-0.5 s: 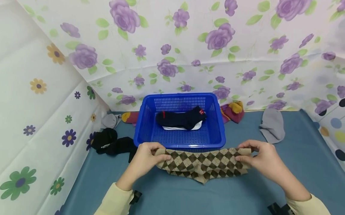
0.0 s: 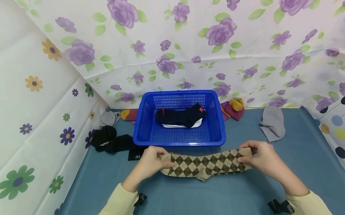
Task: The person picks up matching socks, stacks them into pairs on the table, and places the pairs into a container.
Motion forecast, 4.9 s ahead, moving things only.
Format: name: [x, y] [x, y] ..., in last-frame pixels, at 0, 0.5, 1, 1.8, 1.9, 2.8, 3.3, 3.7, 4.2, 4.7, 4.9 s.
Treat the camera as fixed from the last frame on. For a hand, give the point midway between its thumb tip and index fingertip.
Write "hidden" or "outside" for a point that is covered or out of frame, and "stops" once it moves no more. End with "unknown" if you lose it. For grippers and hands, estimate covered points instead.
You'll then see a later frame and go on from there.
left hand: [171, 160] [170, 159] [170, 154] [169, 154] [171, 155] [183, 164] [179, 164] [176, 161] [171, 154] stops
right hand: [234, 153] [232, 156] [232, 157] [234, 154] [235, 153] [222, 165] [223, 166] [222, 163] [231, 154] [232, 160] [231, 159]

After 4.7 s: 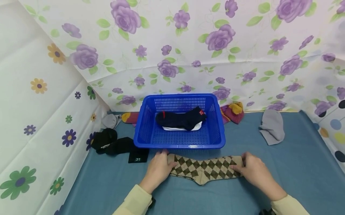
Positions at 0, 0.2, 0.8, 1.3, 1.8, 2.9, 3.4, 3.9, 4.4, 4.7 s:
brown argyle sock: [204, 168] [204, 168] [204, 170] [207, 162] [193, 129] [181, 116] stops
brown argyle sock: hidden hidden hidden [207, 169] [193, 136] hidden hidden hidden hidden hidden
left hand: [172, 155] [172, 157] [173, 164] [169, 158] [156, 125] [155, 110] [153, 111] [154, 111] [157, 115] [158, 118]
right hand: [232, 162] [231, 162] [230, 160] [239, 156] [231, 126] [202, 111] [201, 108] [200, 114] [200, 121] [200, 123]

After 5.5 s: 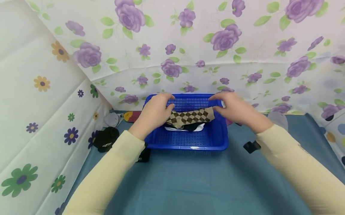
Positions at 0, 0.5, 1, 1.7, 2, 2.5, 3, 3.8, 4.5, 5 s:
maroon, purple and yellow sock: [229, 122] [229, 122] [229, 122] [229, 122] [231, 108] [231, 114] [229, 128] [222, 155] [199, 160] [201, 153]
left hand: [173, 103] [183, 132] [194, 165] [189, 164] [188, 165] [188, 166] [191, 166] [210, 147] [202, 150] [214, 157]
right hand: [208, 105] [235, 127] [228, 150] [223, 119] [220, 117] [226, 124] [235, 131] [218, 143] [199, 140] [200, 135]

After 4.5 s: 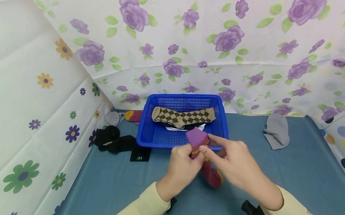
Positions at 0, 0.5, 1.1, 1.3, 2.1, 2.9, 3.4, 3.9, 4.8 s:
maroon, purple and yellow sock: [205, 156] [208, 150] [212, 151] [213, 148] [206, 157] [201, 168] stops
left hand: [204, 150] [215, 157] [214, 152] [209, 157] [175, 162] [166, 161] [164, 158] [177, 163] [178, 165]
right hand: [201, 139] [201, 135] [211, 132] [222, 128] [241, 144] [233, 162] [233, 163] [230, 164] [228, 164]

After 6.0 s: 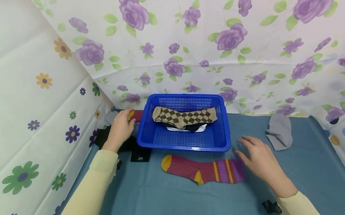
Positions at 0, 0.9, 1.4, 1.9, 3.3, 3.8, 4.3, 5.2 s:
maroon, purple and yellow sock: [136, 116] [140, 116] [139, 119] [129, 107] [214, 143] [209, 146] [209, 150] [205, 154]
left hand: [134, 114] [143, 116] [139, 120] [125, 112] [211, 149] [197, 141] [198, 161] [172, 157]
right hand: [233, 146] [233, 148] [232, 149] [230, 151] [215, 148] [220, 144] [224, 143] [236, 155]

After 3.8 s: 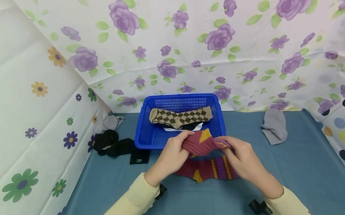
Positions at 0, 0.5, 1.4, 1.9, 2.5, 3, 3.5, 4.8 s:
maroon, purple and yellow sock: [203, 143] [203, 148] [200, 152] [199, 160] [201, 167] [199, 169] [199, 169] [201, 166]
left hand: [192, 140] [194, 159] [169, 157] [163, 162] [165, 163] [171, 163] [165, 162] [164, 157]
right hand: [215, 141] [219, 140] [231, 151] [233, 157] [233, 161] [226, 165] [226, 160] [237, 159]

